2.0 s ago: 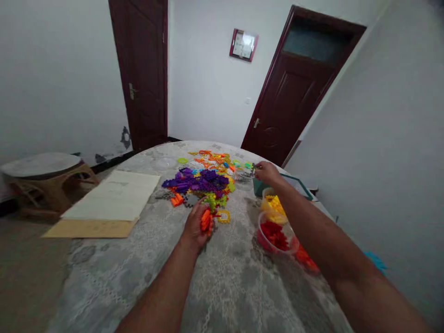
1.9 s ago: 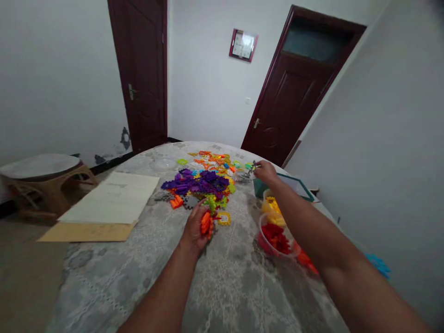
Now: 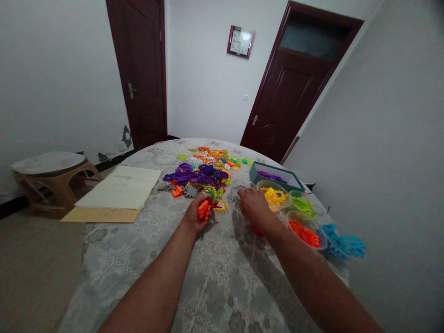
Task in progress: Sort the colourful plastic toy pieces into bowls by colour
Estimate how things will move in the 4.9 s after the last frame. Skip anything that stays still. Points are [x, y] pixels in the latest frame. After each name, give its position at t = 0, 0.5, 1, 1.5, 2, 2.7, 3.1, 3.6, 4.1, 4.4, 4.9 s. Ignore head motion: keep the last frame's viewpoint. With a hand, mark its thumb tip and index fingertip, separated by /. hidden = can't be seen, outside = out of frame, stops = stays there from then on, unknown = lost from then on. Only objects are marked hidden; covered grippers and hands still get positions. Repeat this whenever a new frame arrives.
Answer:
red toothed piece: hidden [216, 207] [258, 201] hidden hidden hidden hidden hidden hidden hidden hidden
lime green toothed piece: [212, 193] [215, 194] [223, 196] [228, 203] [239, 203] hidden hidden hidden hidden hidden hidden
small lime green piece: hidden hidden hidden hidden hidden [224, 202] [227, 204] [231, 208] [320, 200] hidden hidden
blue toothed piece: hidden hidden hidden hidden hidden [225, 205] [227, 209] [232, 214] [226, 207] [225, 205] [223, 203]
orange lattice piece: hidden hidden hidden [216, 220] [216, 223] [214, 225] [217, 226] [216, 229] [212, 223] [212, 222] [210, 219]
orange triple-tube piece: [203, 208] [202, 210] [207, 213] [207, 224] [207, 224] [206, 226] [208, 227] [206, 231] [204, 224] [203, 223] [203, 221]
round red gear piece: hidden hidden [216, 204] [218, 210] [219, 212] [218, 213] [220, 215] [222, 221] [219, 213] [218, 212] [217, 210]
right hand: [243, 200]/[241, 198] [226, 209]/[223, 202] [261, 205]/[257, 193] [251, 209]/[243, 197] [242, 210]/[238, 206] [312, 204]/[307, 196] [259, 210]/[247, 200] [239, 212]/[232, 206] [323, 203]/[320, 195] [315, 205]/[311, 196] [307, 208]/[305, 204]

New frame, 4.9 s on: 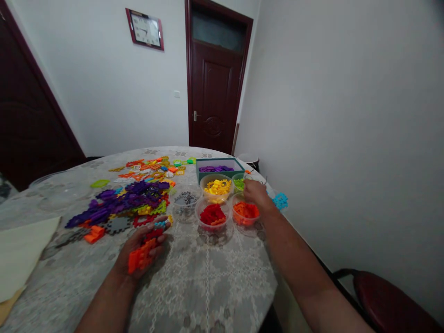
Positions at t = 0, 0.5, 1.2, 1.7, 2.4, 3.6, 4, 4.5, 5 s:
blue toothed piece: [160, 225] [158, 226] [163, 228] [168, 225] [276, 185] hidden hidden hidden hidden
orange lattice piece: [146, 252] [149, 249] [149, 257] [150, 257] [148, 254] [152, 255] [151, 257] [150, 250] [154, 238]
orange triple-tube piece: [135, 260] [140, 259] [138, 266] [139, 267] [138, 260] [141, 263] [139, 265] [145, 255] [147, 237]
left hand: [157, 229]/[163, 217] [153, 227]/[161, 218] [155, 224]/[168, 220] [162, 226]/[170, 228] [158, 224]/[169, 218] [155, 221]/[172, 221] [159, 222]/[172, 223] [144, 221]/[161, 221] [146, 219]/[156, 223]
right hand: [246, 189]/[245, 186] [249, 192]/[247, 187] [177, 227]/[168, 222] [175, 222]/[167, 221] [282, 186]/[280, 182] [187, 227]/[179, 221] [177, 217]/[171, 215] [164, 233]/[158, 227] [153, 245]/[149, 233]

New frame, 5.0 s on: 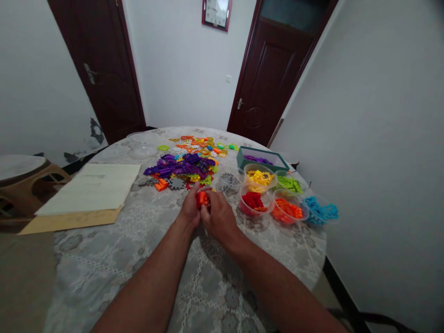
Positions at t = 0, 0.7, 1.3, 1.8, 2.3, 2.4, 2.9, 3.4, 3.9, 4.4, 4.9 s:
orange lattice piece: [206, 201] [251, 196] [281, 204] hidden hidden hidden hidden hidden hidden hidden hidden
orange triple-tube piece: [201, 198] [205, 211] [206, 212] [205, 214] [264, 198] [282, 196] hidden hidden hidden hidden hidden
round red gear piece: [202, 199] [201, 200] [201, 199] [203, 199] [205, 202] [205, 202] [216, 218] [261, 192] hidden hidden hidden
left hand: [201, 183]/[208, 189] [203, 186]/[209, 189] [200, 184]/[210, 187] [203, 185]/[214, 188] [201, 185]/[215, 189] [201, 185]/[215, 188] [222, 198]/[234, 200] [207, 187]/[214, 191] [204, 192]/[201, 185] [209, 200]/[208, 198] [204, 185]/[204, 193]
right hand: [205, 205]/[203, 195] [260, 196]/[258, 186] [289, 201]/[281, 193] [211, 222]/[204, 210] [263, 204]/[263, 191] [281, 201]/[281, 190] [231, 224]/[224, 215] [268, 196]/[265, 189] [233, 241]/[223, 240] [220, 245]/[213, 242] [224, 238]/[217, 236]

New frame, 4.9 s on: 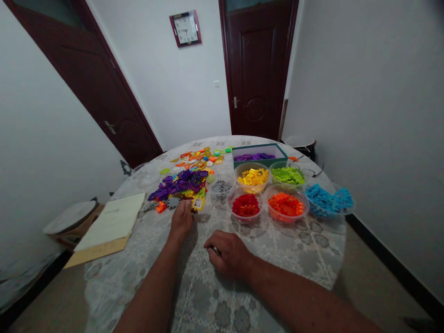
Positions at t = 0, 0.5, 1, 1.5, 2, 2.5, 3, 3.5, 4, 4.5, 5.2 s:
yellow square frame piece: [196, 204] [239, 173] hidden hidden hidden hidden hidden hidden hidden hidden hidden
orange triple-tube piece: [161, 207] [161, 207] [161, 207] [161, 207] [161, 207] [166, 220] [177, 228] [183, 229] [185, 225] [186, 220] [184, 213]
grey gear piece: [173, 202] [173, 202] [173, 202] [173, 202] [173, 202] [173, 202] [187, 220] hidden hidden hidden hidden
left hand: [190, 201]/[194, 208] [235, 171]/[235, 179] [208, 188]/[210, 185] [162, 197]/[158, 192] [172, 191]/[166, 185] [176, 201]/[169, 194] [179, 206]/[172, 203] [182, 210]/[177, 208] [188, 212]/[185, 208] stops
right hand: [211, 252]/[203, 251] [205, 266]/[201, 261] [210, 265]/[203, 265] [213, 260]/[206, 263] unknown

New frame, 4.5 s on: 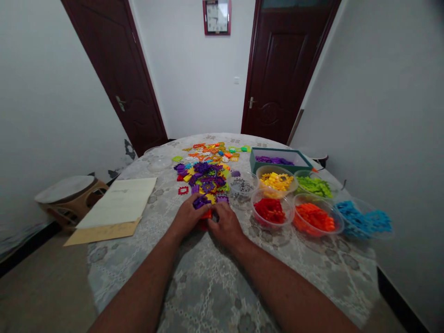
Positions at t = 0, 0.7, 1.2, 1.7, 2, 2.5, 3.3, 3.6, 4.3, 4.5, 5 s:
orange triple-tube piece: [207, 214] [207, 206] [190, 200] [189, 202] [190, 205] [191, 204] [193, 205] [194, 205] [195, 208] [197, 209] [195, 213]
grey gear piece: hidden hidden [213, 203] [227, 188] hidden hidden hidden hidden hidden hidden hidden
orange square frame piece: hidden hidden [198, 199] [200, 200] [203, 202] [202, 206] [238, 195] [316, 204] hidden hidden hidden
bunch of dark purple gear pieces: [201, 202] [198, 199] [187, 218] [187, 218] [189, 221] [190, 222] [190, 221] [191, 221] [191, 224] stops
left hand: [210, 205]/[207, 198] [210, 203]/[208, 198] [192, 193]/[192, 197] [190, 194]/[194, 196] [194, 196]/[196, 197] [195, 196]/[197, 198] unknown
right hand: [211, 220]/[208, 211] [213, 211]/[210, 202] [218, 204]/[218, 201] [233, 181]/[233, 177] [245, 176]/[239, 170] [202, 200]/[203, 196] [246, 201]/[244, 185] [324, 206]/[321, 192] [335, 221]/[319, 206] [307, 214]/[296, 201] [200, 222]/[195, 211]

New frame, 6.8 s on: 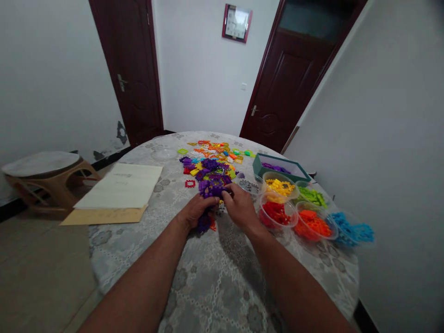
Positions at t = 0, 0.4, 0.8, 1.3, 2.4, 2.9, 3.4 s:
dark purple square piece: [217, 191] [229, 196] [280, 190] hidden hidden hidden hidden
flat purple piece: hidden hidden hidden [208, 192] [266, 155] hidden hidden
small purple piece: hidden hidden hidden hidden [211, 192] [216, 191] [254, 159]
left hand: [221, 200]/[216, 198] [219, 196]/[218, 192] [219, 196]/[218, 192] [220, 201]/[220, 195] [220, 198]/[221, 189] [220, 198]/[218, 183] [212, 190]/[211, 181]
right hand: [224, 192]/[221, 191] [236, 197]/[234, 191] [288, 190]/[283, 185] [276, 166]/[272, 160] [272, 157]/[271, 153] [220, 198]/[213, 193] [255, 163]/[252, 160]

